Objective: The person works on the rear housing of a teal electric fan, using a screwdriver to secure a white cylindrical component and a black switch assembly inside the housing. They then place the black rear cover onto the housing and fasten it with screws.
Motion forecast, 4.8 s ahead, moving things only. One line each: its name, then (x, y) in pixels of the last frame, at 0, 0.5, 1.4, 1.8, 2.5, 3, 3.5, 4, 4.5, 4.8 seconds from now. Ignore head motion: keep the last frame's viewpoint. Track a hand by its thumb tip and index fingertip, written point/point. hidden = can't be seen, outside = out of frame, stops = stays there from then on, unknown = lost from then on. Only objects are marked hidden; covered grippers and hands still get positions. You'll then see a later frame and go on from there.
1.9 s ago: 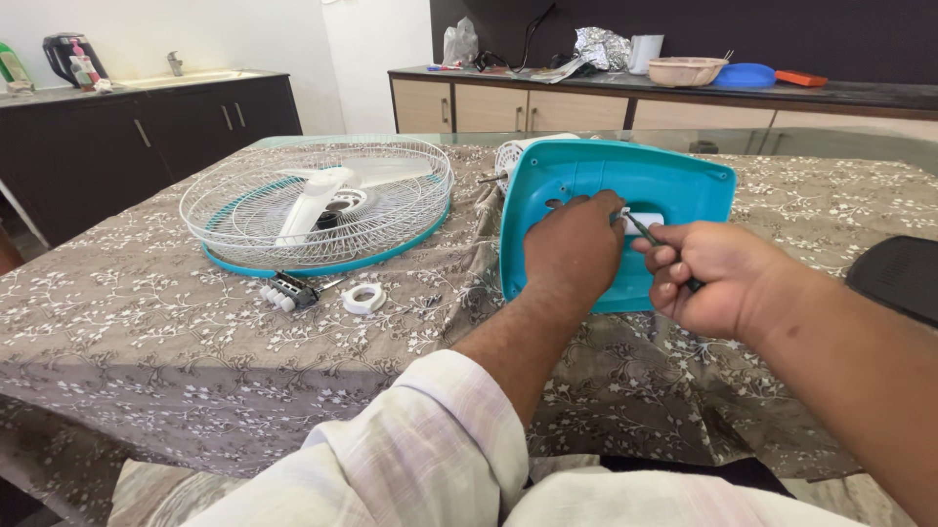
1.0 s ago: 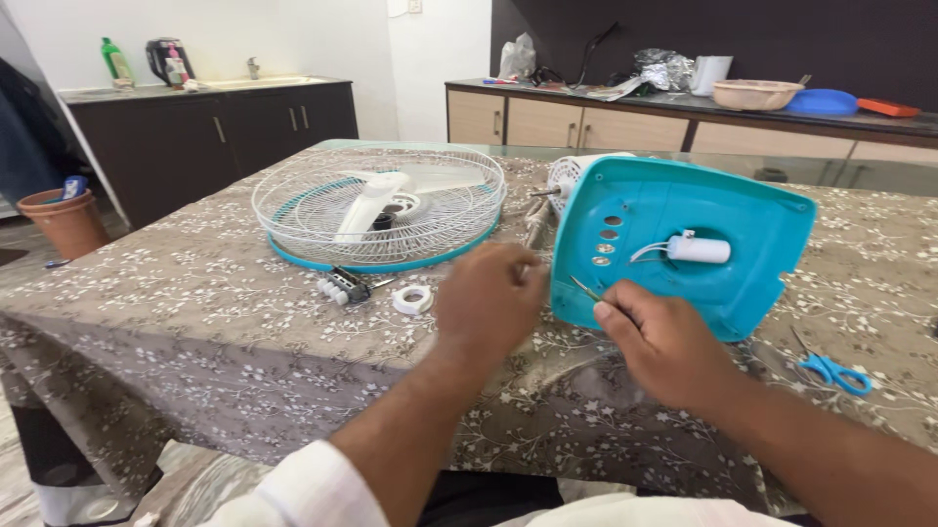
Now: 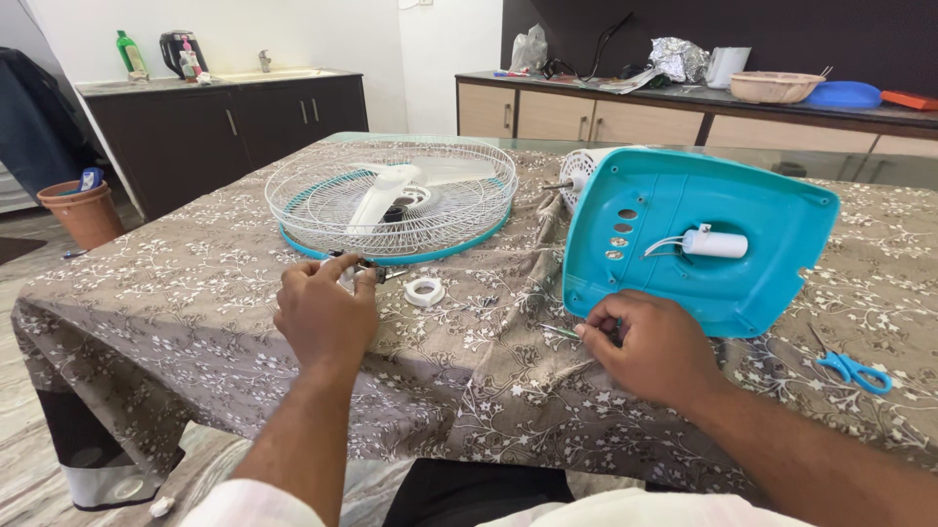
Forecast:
green-handled screwdriver: (598, 337) (620, 353) stops
black switch assembly with white buttons: (361, 269) (588, 248) (628, 259) (639, 243) (627, 240) (626, 242) (627, 244) (622, 245) (611, 251) (611, 251)
teal fan housing: (695, 242) (695, 242) (695, 242) (698, 240) (700, 242) (699, 244) (701, 245) (702, 246) (673, 250) (673, 250)
left hand: (366, 272)/(352, 261) (592, 265)/(587, 234) (618, 300)/(601, 270) (623, 276)/(566, 210) (616, 279)/(585, 261) (615, 287)/(581, 259) (618, 287)/(583, 265) (614, 284)/(564, 220) (472, 282)/(472, 266) (469, 314)/(475, 297)
right hand: (582, 335)/(593, 330) (632, 280)/(625, 273) (630, 278)/(625, 264) (632, 254)/(638, 248) (629, 239)/(654, 222) (646, 211)/(641, 198) (646, 214)/(644, 198) (629, 219)/(649, 202) (510, 313)/(513, 293) (506, 318)/(497, 294)

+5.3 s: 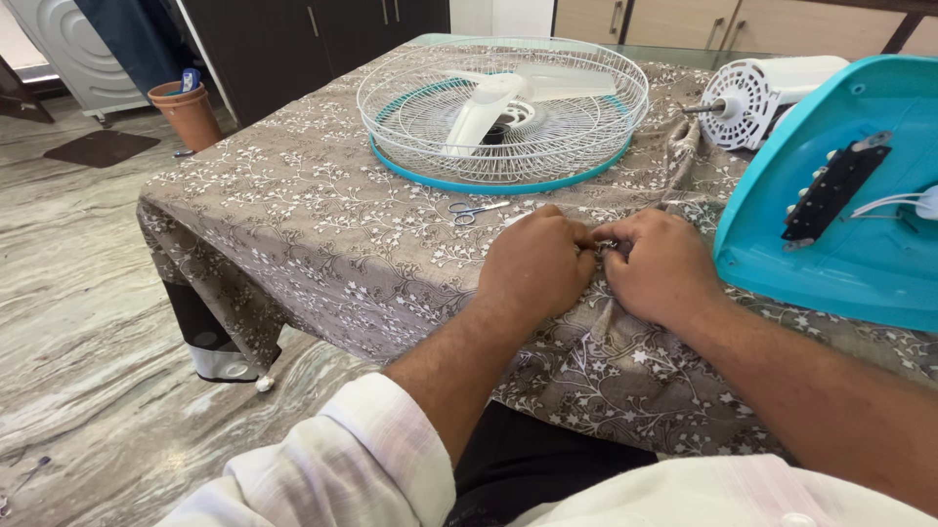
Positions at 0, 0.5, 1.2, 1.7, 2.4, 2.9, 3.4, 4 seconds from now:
black switch assembly with white buttons: (834, 189) (834, 189) (834, 189) (894, 201) (872, 194) (858, 198) stops
teal fan housing: (882, 196) (882, 196) (882, 196) outside outside outside outside outside
small metal screw: (602, 246) (608, 224) (834, 153) (879, 144) (866, 139) (858, 144) (869, 141) (874, 138)
left hand: (588, 253)/(589, 243) (576, 221)/(571, 212) (660, 144)/(675, 134) (853, 192)/(759, 133) (849, 193)/(759, 125) (848, 198)/(757, 134) (855, 193)/(768, 138) (858, 194)/(772, 145)
right hand: (611, 254)/(600, 237) (611, 229)/(612, 215) (844, 154)/(856, 149) (888, 153)/(883, 151) (878, 143)/(881, 140) (866, 140)/(881, 148) (889, 136)/(911, 129) (879, 127)/(918, 150)

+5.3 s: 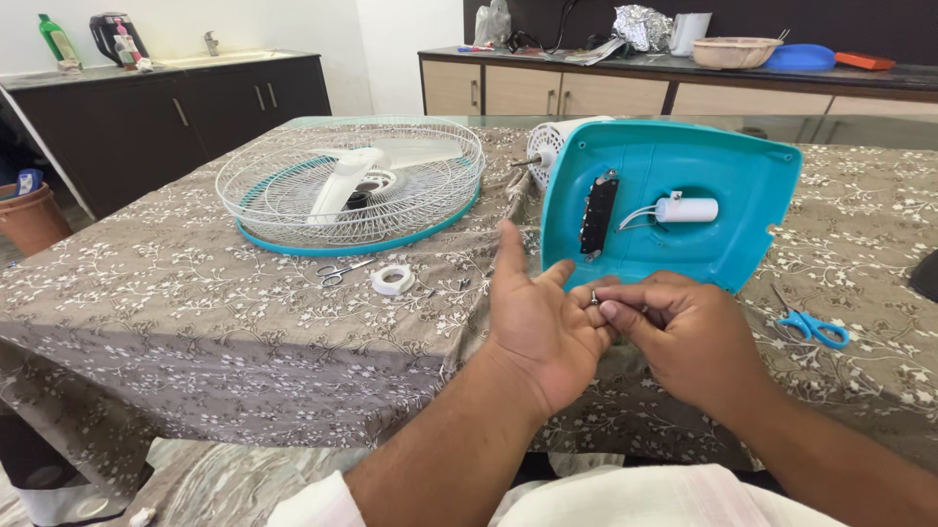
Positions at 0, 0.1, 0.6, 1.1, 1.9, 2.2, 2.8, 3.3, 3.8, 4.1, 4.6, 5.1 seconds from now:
green-handled screwdriver: (580, 330) (580, 330) (580, 330) (580, 330) (580, 330) (580, 330) (580, 330) (580, 330) (580, 330) (580, 330) (583, 325) (644, 306)
small metal screw: (594, 297) (597, 296) (604, 290) (594, 259) (589, 259) (588, 259) (584, 259) (584, 259) (584, 261) (584, 260) (593, 255) (593, 255)
left hand: (501, 229)/(572, 263) (509, 216)/(575, 251) (564, 238)/(537, 243) (583, 262)/(537, 201) (583, 263)/(553, 239) (587, 261)/(550, 241) (578, 264)/(550, 236) (571, 260)/(550, 238) (576, 263)/(552, 238) (579, 263)/(551, 239) (570, 262)/(550, 231) (584, 263)/(553, 228)
right hand: (610, 310)/(602, 294) (611, 312)/(600, 295) (607, 294)/(603, 302) (597, 265)/(589, 269) (592, 260)/(585, 273) (590, 258)/(593, 274) (585, 259)/(584, 272) (589, 254)/(578, 266) (583, 268)/(601, 261) (582, 262)/(598, 265) (582, 345)/(587, 324) (654, 315)/(646, 310)

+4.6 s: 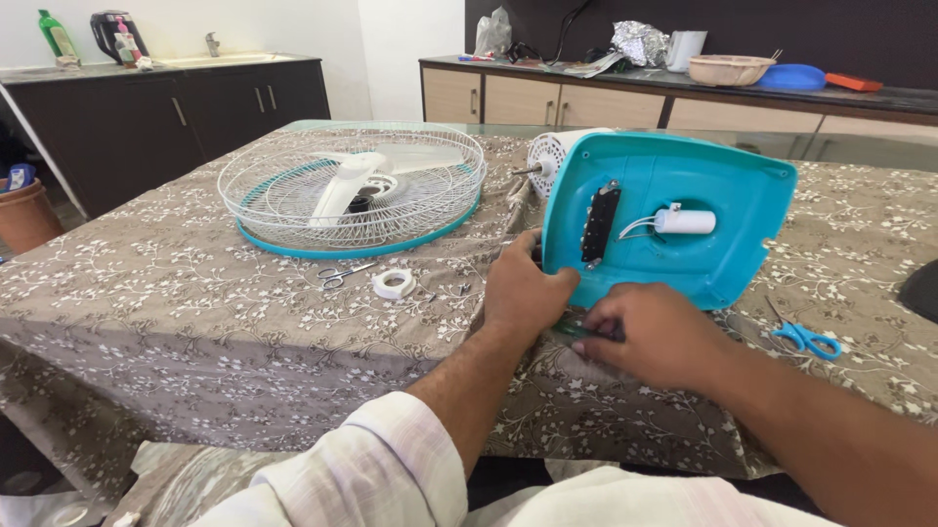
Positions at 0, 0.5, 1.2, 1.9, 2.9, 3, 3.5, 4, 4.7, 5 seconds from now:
green-handled screwdriver: (583, 331) (640, 314) (638, 281) (622, 297) (610, 313) (611, 313) (615, 312) (615, 307) (625, 301) (623, 301)
right hand: (579, 351)/(584, 331) (649, 323)/(641, 318) (648, 295)/(643, 278) (623, 306)/(615, 318) (604, 293)/(601, 306) (613, 297)/(596, 313) (608, 290)/(609, 305) (615, 287)/(612, 308) (613, 286)/(616, 300) (619, 284)/(601, 293)

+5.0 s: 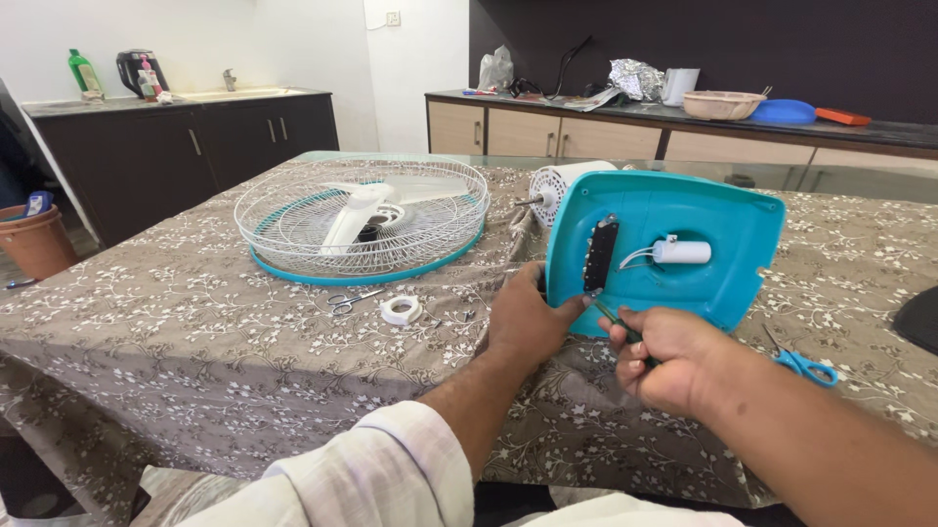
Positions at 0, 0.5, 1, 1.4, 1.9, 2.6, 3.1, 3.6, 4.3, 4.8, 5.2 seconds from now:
green-handled screwdriver: (627, 329) (623, 338) (619, 339) (617, 334) (615, 336) (616, 334) (615, 333) (615, 332) (612, 330) (617, 332) (648, 301)
left hand: (587, 303)/(556, 279) (587, 302)/(556, 274) (586, 300)/(557, 275) (586, 299)/(557, 278) (587, 299)/(557, 280) (588, 301)/(558, 279) (587, 301)/(557, 279) (586, 301)/(556, 279) (588, 301)/(556, 280) (589, 300)/(557, 277) (594, 289)/(540, 246)
right hand: (623, 312)/(605, 321) (618, 329)/(602, 330) (613, 326)/(605, 332) (621, 320)/(617, 329) (611, 316)/(611, 326) (623, 320)/(603, 329) (615, 315)/(606, 324) (616, 314)/(613, 327) (615, 317)/(613, 328) (623, 317)/(609, 332) (645, 280)/(631, 285)

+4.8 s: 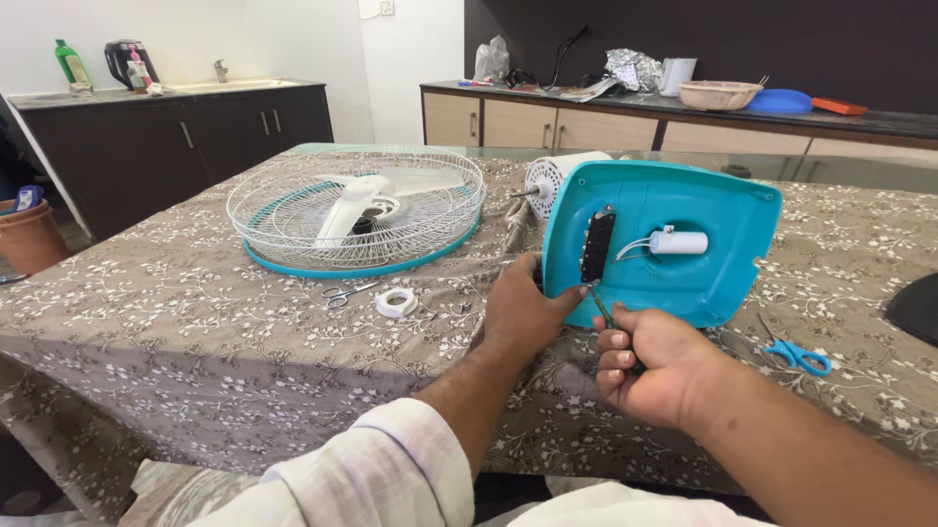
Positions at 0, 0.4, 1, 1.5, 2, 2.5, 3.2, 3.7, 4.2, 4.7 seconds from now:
green-handled screwdriver: (611, 324) (642, 292) (644, 256) (647, 244) (632, 241) (637, 225) (633, 213) (633, 231) (636, 235) (630, 257)
left hand: (583, 292)/(552, 269) (588, 281)/(534, 238) (617, 230)/(564, 169) (613, 234)/(559, 181) (614, 237)/(567, 182) (612, 234)/(563, 173) (605, 229)/(562, 176) (605, 233)/(560, 176) (602, 235)/(556, 170) (599, 215)/(609, 238)
right hand: (617, 308)/(603, 323) (639, 271)/(626, 277) (639, 233)/(624, 245) (641, 229)/(628, 229) (630, 242)/(621, 238) (630, 230)/(641, 246) (631, 208)/(645, 231) (622, 234)/(630, 247) (632, 221)/(622, 252) (628, 236)/(619, 235)

